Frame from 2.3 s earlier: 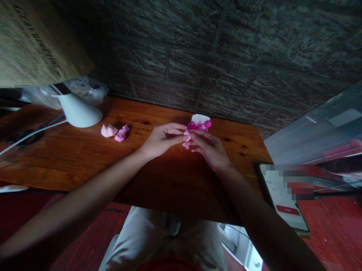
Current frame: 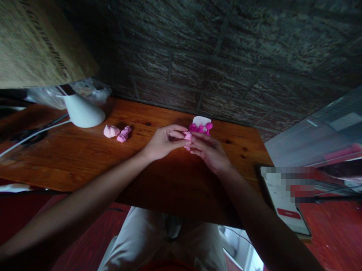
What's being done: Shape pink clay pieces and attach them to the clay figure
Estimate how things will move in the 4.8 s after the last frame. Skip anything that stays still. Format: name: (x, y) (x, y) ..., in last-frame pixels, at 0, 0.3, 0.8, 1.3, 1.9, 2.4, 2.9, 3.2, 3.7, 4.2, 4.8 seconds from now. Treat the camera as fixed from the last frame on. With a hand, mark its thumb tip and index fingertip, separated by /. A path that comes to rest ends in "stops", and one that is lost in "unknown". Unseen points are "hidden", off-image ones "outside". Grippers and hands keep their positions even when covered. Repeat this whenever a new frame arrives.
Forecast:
left hand: (192, 144)/(188, 132) (192, 145)/(190, 134) (190, 144)/(190, 139) (188, 143)/(189, 137) (191, 142)/(189, 132) (191, 142)/(188, 131) (191, 140)/(187, 126) (191, 140)/(186, 130) (190, 138)/(187, 127) (191, 140)/(187, 129) (180, 124)/(177, 123)

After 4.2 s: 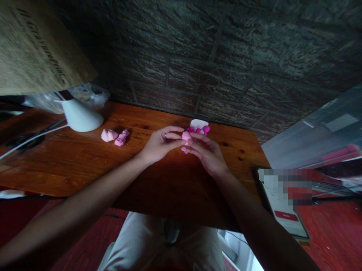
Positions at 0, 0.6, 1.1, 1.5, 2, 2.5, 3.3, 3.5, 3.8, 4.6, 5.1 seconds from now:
cup-shaped pink clay piece: (187, 138) (187, 138) (182, 146) (181, 158) (187, 157) (187, 157) (187, 157) (187, 157) (189, 155) (186, 141) (186, 139)
marbled pink clay strip: (122, 138) (122, 138) (126, 134) (129, 131) (136, 133) (142, 135) stops
small oval pink clay piece: hidden (165, 144) (165, 144) (165, 144) (166, 143) (183, 144) (160, 137) (159, 138) (159, 138) hidden hidden
left hand: (188, 142)/(184, 131) (177, 127)/(175, 126) (137, 136)/(136, 132) (128, 133)/(133, 131) (167, 143)/(169, 140) (187, 151)/(187, 144) (161, 139)/(163, 140) (171, 141)/(175, 135) (190, 162)/(191, 163) (188, 147)/(185, 143) (188, 145)/(186, 135)
right hand: (188, 141)/(189, 134) (189, 141)/(190, 134) (183, 153)/(183, 143) (184, 164)/(179, 153) (192, 146)/(187, 147) (187, 146)/(184, 143) (201, 134)/(197, 133) (198, 136)/(194, 133) (196, 137)/(194, 134) (191, 142)/(185, 140) (189, 143)/(186, 135)

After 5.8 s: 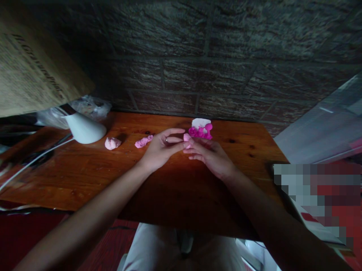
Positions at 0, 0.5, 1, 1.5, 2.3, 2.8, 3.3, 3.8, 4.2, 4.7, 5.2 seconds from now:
cup-shaped pink clay piece: (187, 139) (186, 139) (185, 140) (185, 140) (187, 140) (187, 145) stops
left hand: (190, 145)/(186, 133) (189, 145)/(183, 131) (187, 143)/(184, 129) (187, 140)/(182, 128) (188, 146)/(183, 133) (190, 149)/(185, 138) (189, 148)/(185, 136) (189, 149)/(185, 136) (188, 150)/(188, 138) (189, 149)/(186, 140) (190, 149)/(188, 142)

